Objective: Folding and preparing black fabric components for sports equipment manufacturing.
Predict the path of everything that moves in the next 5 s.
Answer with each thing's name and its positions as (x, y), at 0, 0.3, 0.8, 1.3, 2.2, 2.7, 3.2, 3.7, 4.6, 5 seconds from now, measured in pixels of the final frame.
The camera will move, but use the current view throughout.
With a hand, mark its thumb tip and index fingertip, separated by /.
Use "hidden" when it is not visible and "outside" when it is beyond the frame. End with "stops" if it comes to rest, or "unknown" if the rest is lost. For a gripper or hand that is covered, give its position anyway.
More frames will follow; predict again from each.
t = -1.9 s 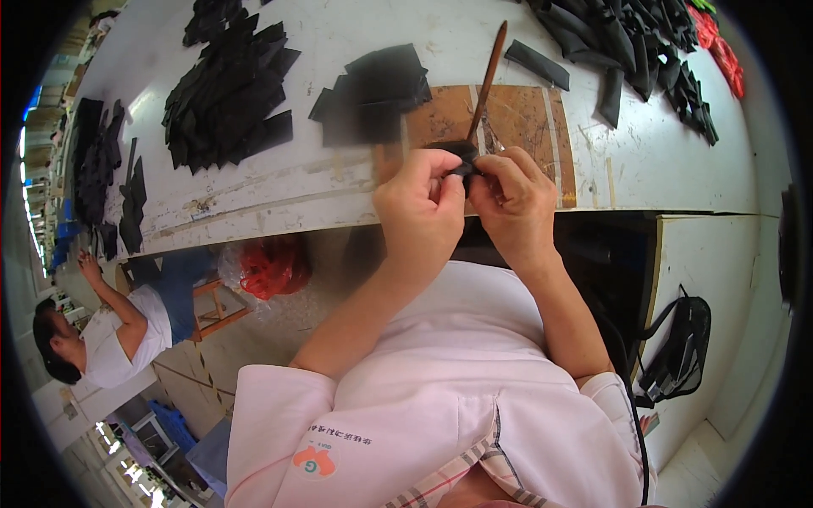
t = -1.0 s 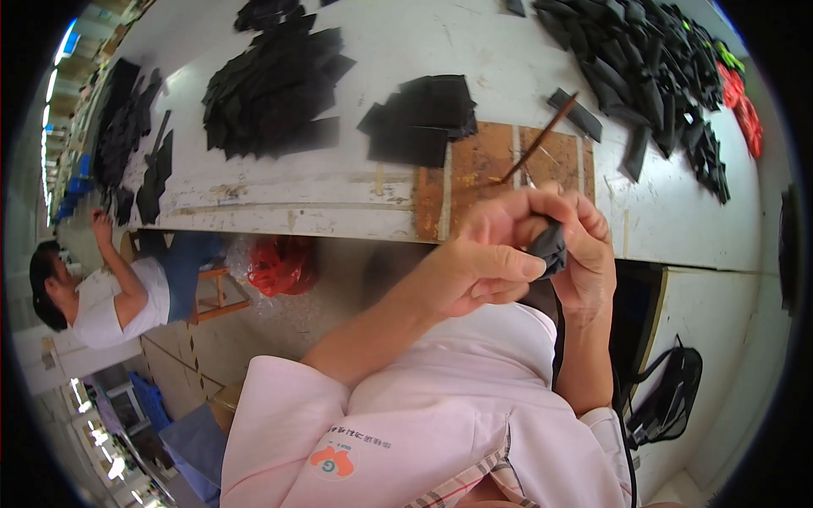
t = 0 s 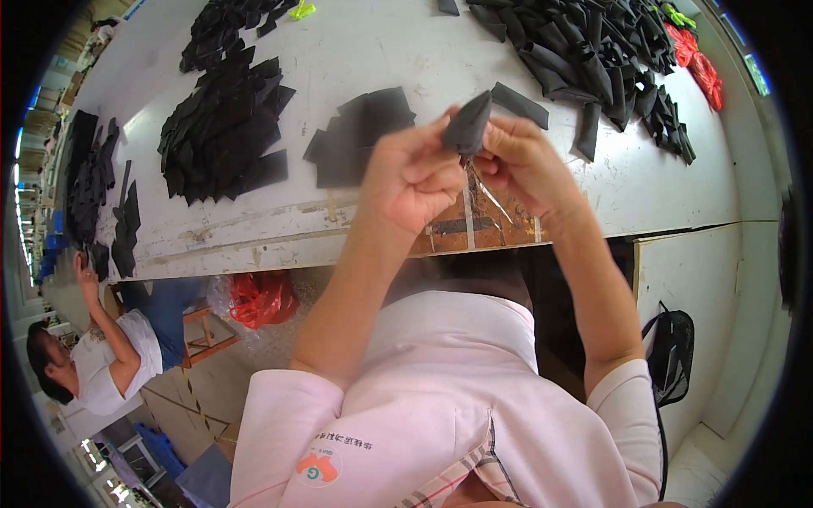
black fabric sleeve: (467, 126) (467, 129) (485, 131) (458, 125) (491, 141) (441, 114) (448, 112) hidden hidden hidden
black fabric sleeve: hidden hidden hidden hidden hidden hidden hidden (374, 116) (451, 204) (472, 246)
left hand: (434, 119)/(456, 106) (433, 124)/(471, 100) (462, 126)/(467, 113) (470, 120)/(462, 101) (500, 124)/(500, 113) (397, 89)/(413, 77) (406, 101)/(415, 98) (390, 137)/(389, 139) (455, 263)/(453, 238) (421, 199)/(443, 188)
right hand: (479, 114)/(479, 148) (475, 108)/(476, 144) (504, 145)/(491, 115) (464, 169)/(480, 161) (473, 155)/(479, 155) (468, 153)/(485, 150) (465, 155)/(477, 160) (511, 161)/(493, 190) (473, 191)/(462, 195) (476, 229)/(474, 226)

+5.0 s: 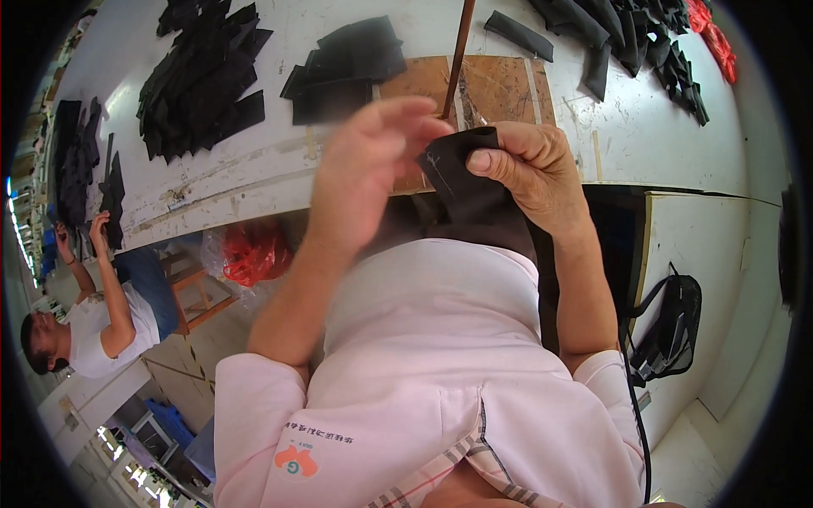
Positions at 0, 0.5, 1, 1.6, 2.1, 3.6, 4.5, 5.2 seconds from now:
black fabric sleeve: (467, 175) (475, 202) (467, 109) (454, 130) (461, 171) (481, 134) (491, 30) (445, 55)
left hand: (402, 117)/(429, 107) (447, 156)/(458, 150) (458, 144)/(454, 140) (442, 154)/(442, 134) (448, 185)/(458, 144) (477, 147)/(476, 101) (439, 23)/(460, 6) (426, 53)/(452, 45)
right hand: (471, 153)/(469, 152) (465, 182)/(474, 176) (458, 146)/(467, 129) (460, 154)/(463, 154) (477, 151)/(474, 160) (493, 98)/(496, 106) (486, 9)/(475, 35) (459, 38)/(456, 71)

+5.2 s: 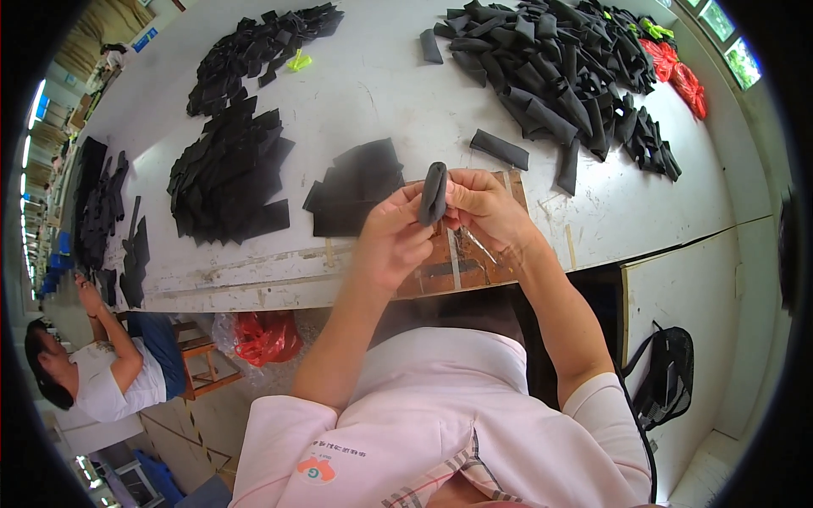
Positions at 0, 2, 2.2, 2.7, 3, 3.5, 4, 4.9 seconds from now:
black fabric sleeve: (433, 194) (420, 181) (425, 190) hidden hidden hidden hidden hidden
left hand: (419, 197)/(438, 187) (381, 160)/(388, 151) (384, 169)/(393, 163) (315, 317)/(339, 358) (300, 304)/(324, 343) (296, 243)/(312, 271) (278, 277)/(287, 267) (336, 218)/(335, 218)
right hand: (443, 178)/(442, 204) (436, 212)/(446, 210) (438, 218)/(451, 219) (566, 103)/(513, 114) (508, 190)/(475, 213) (497, 213)/(477, 236) (498, 214)/(481, 229) (483, 227)/(477, 236)

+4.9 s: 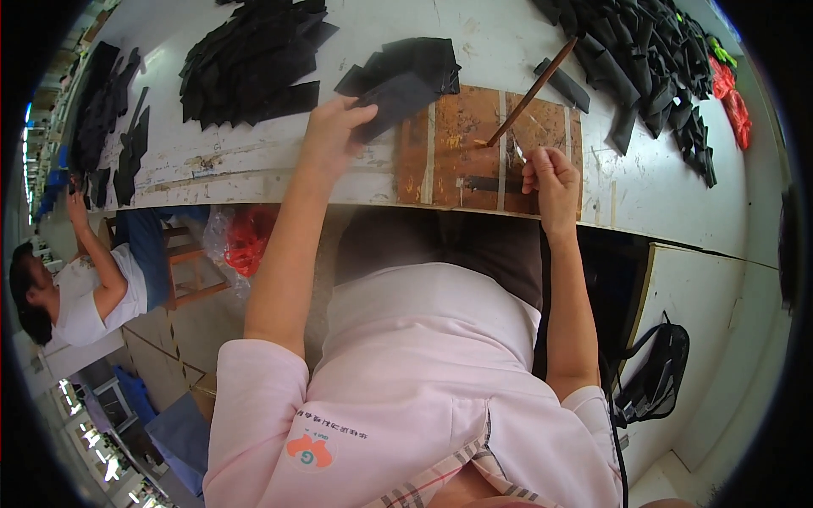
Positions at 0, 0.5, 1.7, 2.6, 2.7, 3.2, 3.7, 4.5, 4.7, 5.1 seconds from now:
black fabric sleeve: (393, 104) (469, 207) (497, 215) (486, 211) (485, 173) (463, 133) (480, 154) (467, 180) (492, 190) (519, 46)
left hand: (375, 104)/(372, 105) (473, 190)/(490, 196) (473, 188)/(475, 187) (472, 194)/(469, 189) (466, 182)/(462, 179) (469, 168)/(465, 156) (468, 161)/(471, 151) (455, 161)/(463, 150) (485, 180)/(487, 162) (486, 16)/outside
right hand: (537, 151)/(527, 159) (480, 218)/(485, 193) (504, 208)/(503, 202) (488, 190)/(493, 187) (502, 154)/(517, 142) (491, 181)/(494, 167) (498, 166)/(491, 182) (483, 172)/(490, 171) (508, 174)/(497, 180) (550, 37)/(546, 67)

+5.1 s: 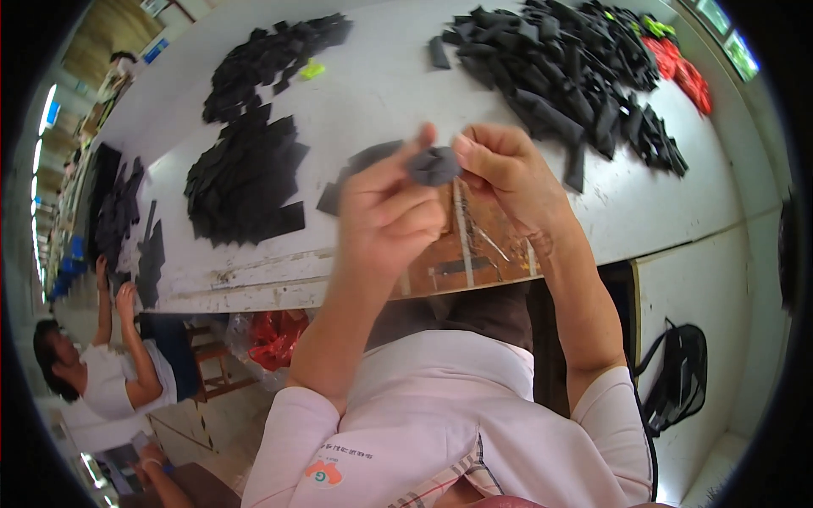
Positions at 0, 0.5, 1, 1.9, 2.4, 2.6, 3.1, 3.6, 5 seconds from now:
black fabric sleeve: (433, 166) (471, 162) (470, 195) (437, 174) (468, 187) (470, 192) (451, 180) (441, 187) hidden
left hand: (402, 149)/(429, 121) (431, 174)/(431, 158) (445, 203)/(449, 186) (427, 186)/(425, 177) (478, 197)/(479, 190) (475, 197)/(474, 190) (418, 163)/(437, 154) (410, 173)/(420, 166) (397, 287)/(387, 251)
right hand: (457, 147)/(462, 173) (478, 165)/(470, 164) (465, 186)/(456, 194) (451, 200)/(474, 181) (455, 212)/(466, 215) (457, 211)/(466, 209) (455, 203)/(466, 200) (446, 214)/(467, 218) (443, 245)/(441, 244)

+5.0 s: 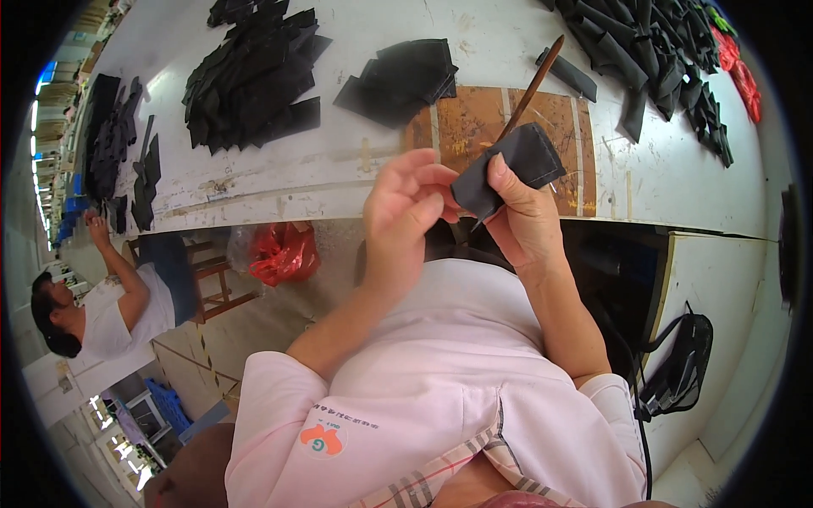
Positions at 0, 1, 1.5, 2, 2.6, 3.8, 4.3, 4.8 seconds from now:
black fabric sleeve: (508, 170) (501, 173) (457, 147) (489, 144) (502, 169) (531, 96) (541, 82) (532, 70)
left hand: (438, 199)/(428, 154) (481, 193)/(474, 189) (461, 176)/(458, 157) (455, 174)/(457, 158) (493, 164)/(495, 142) (522, 92)/(509, 58) (520, 74)/(526, 63) (553, 82)/(553, 72)
right hand: (499, 157)/(492, 156) (491, 189)/(507, 191) (492, 175)/(490, 167) (493, 173)/(487, 180) (528, 154)/(528, 165) (528, 73)/(520, 103) (552, 97)/(553, 92) (521, 115)/(532, 114)

